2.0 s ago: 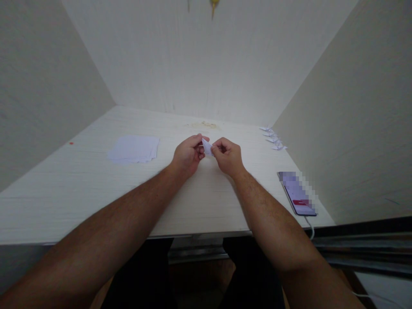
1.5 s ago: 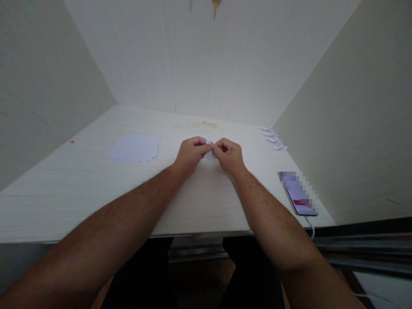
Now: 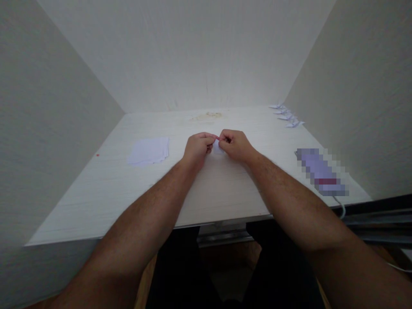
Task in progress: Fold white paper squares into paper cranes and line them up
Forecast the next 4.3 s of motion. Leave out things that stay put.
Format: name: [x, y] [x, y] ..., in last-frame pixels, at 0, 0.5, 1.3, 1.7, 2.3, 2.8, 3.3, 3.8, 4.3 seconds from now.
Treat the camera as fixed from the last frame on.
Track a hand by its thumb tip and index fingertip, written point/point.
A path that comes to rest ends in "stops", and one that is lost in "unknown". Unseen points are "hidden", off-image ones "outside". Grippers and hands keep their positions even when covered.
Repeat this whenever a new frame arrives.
right hand: [221, 143]/[225, 146] [216, 138]/[222, 144] [219, 140]/[220, 140] [219, 141]/[220, 141] [216, 134]/[221, 140] [221, 135]/[220, 132] [219, 138]/[222, 138] [218, 138]/[220, 137] [221, 137]/[220, 135]

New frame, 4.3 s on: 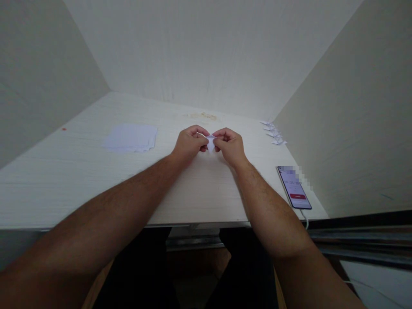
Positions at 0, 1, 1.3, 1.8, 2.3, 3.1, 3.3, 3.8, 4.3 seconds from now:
folded white origami paper: [210, 142] [211, 140] [210, 138] [210, 139] [210, 140] [207, 144] [208, 150] [209, 144] [209, 140]
left hand: [209, 142]/[208, 136] [212, 139]/[207, 136] [212, 139]/[209, 135] [211, 139]/[210, 137] [211, 139]/[210, 138] [209, 141]/[208, 142] [208, 144]/[207, 146] [208, 140]/[208, 141] [207, 139]/[209, 134]
right hand: [214, 140]/[213, 137] [215, 138]/[217, 137] [212, 133]/[214, 136] [210, 137]/[212, 139] [212, 139]/[213, 141] [211, 141]/[213, 144] [210, 145]/[211, 150] [212, 141]/[213, 145] [211, 140]/[211, 137]

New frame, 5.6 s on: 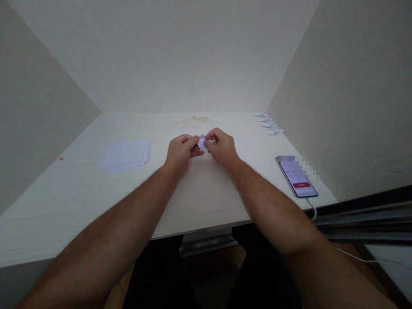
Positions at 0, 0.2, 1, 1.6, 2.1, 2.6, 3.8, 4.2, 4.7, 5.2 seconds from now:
left hand: [201, 137]/[196, 144] [202, 136]/[197, 142] [200, 135]/[196, 139] [204, 138]/[198, 140] [206, 139]/[202, 137] [208, 149]/[203, 135] [206, 147]/[202, 137] [206, 147]/[203, 137] stops

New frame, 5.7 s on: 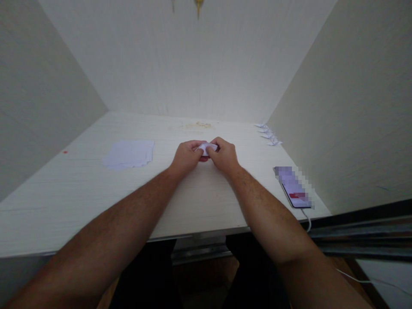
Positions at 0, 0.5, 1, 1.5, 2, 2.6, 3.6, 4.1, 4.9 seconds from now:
left hand: [206, 151]/[209, 145] [209, 152]/[212, 141] [207, 152]/[211, 140] [205, 150]/[208, 138] [205, 150]/[209, 140] [204, 150]/[206, 138] [206, 147]/[205, 135] [206, 144]/[203, 144] [207, 144]/[205, 142]
right hand: [208, 148]/[209, 149] [210, 146]/[209, 147] [214, 145]/[209, 144] [213, 147]/[211, 142] [213, 149]/[213, 146] [221, 142]/[217, 139] [206, 146]/[209, 144] stops

